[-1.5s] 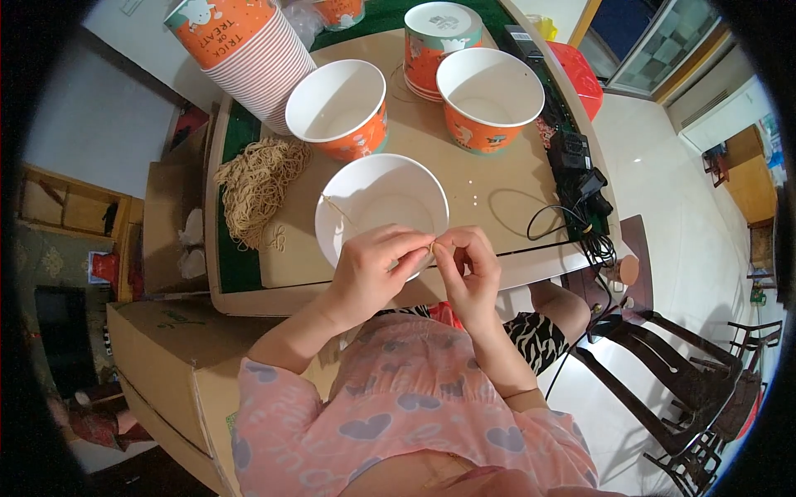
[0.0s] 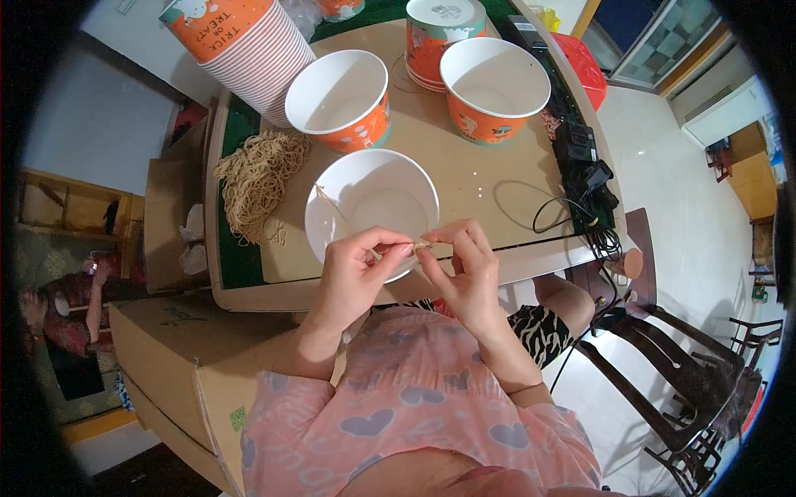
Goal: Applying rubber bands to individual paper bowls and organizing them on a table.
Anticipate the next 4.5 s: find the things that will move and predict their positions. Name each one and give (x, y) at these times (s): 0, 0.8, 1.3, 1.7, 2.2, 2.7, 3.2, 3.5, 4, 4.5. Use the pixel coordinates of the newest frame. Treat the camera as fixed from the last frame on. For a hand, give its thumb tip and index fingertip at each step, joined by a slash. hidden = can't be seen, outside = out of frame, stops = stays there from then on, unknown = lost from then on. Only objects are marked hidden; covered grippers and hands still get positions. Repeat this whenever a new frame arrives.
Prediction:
thin tan string: (415, 245) (437, 253) (438, 255) (435, 250) (439, 246) (443, 251) (453, 255) (455, 254) (348, 215) (449, 186)
left hand: (401, 247)/(406, 238) (429, 259)/(427, 251) (433, 256)/(434, 243) (427, 255)/(428, 243) (422, 252)/(424, 242) (429, 256)/(428, 249) (437, 264)/(434, 259) (430, 269)/(434, 265) (432, 257)/(431, 247) (348, 190)/(353, 158)
right hand: (425, 253)/(431, 242) (453, 256)/(456, 244) (452, 257)/(457, 248) (446, 254)/(450, 251) (453, 253)/(453, 249) (460, 252)/(461, 247) (464, 261)/(465, 252) (469, 256)/(469, 246) (465, 253)/(462, 233) (480, 194)/(479, 192)

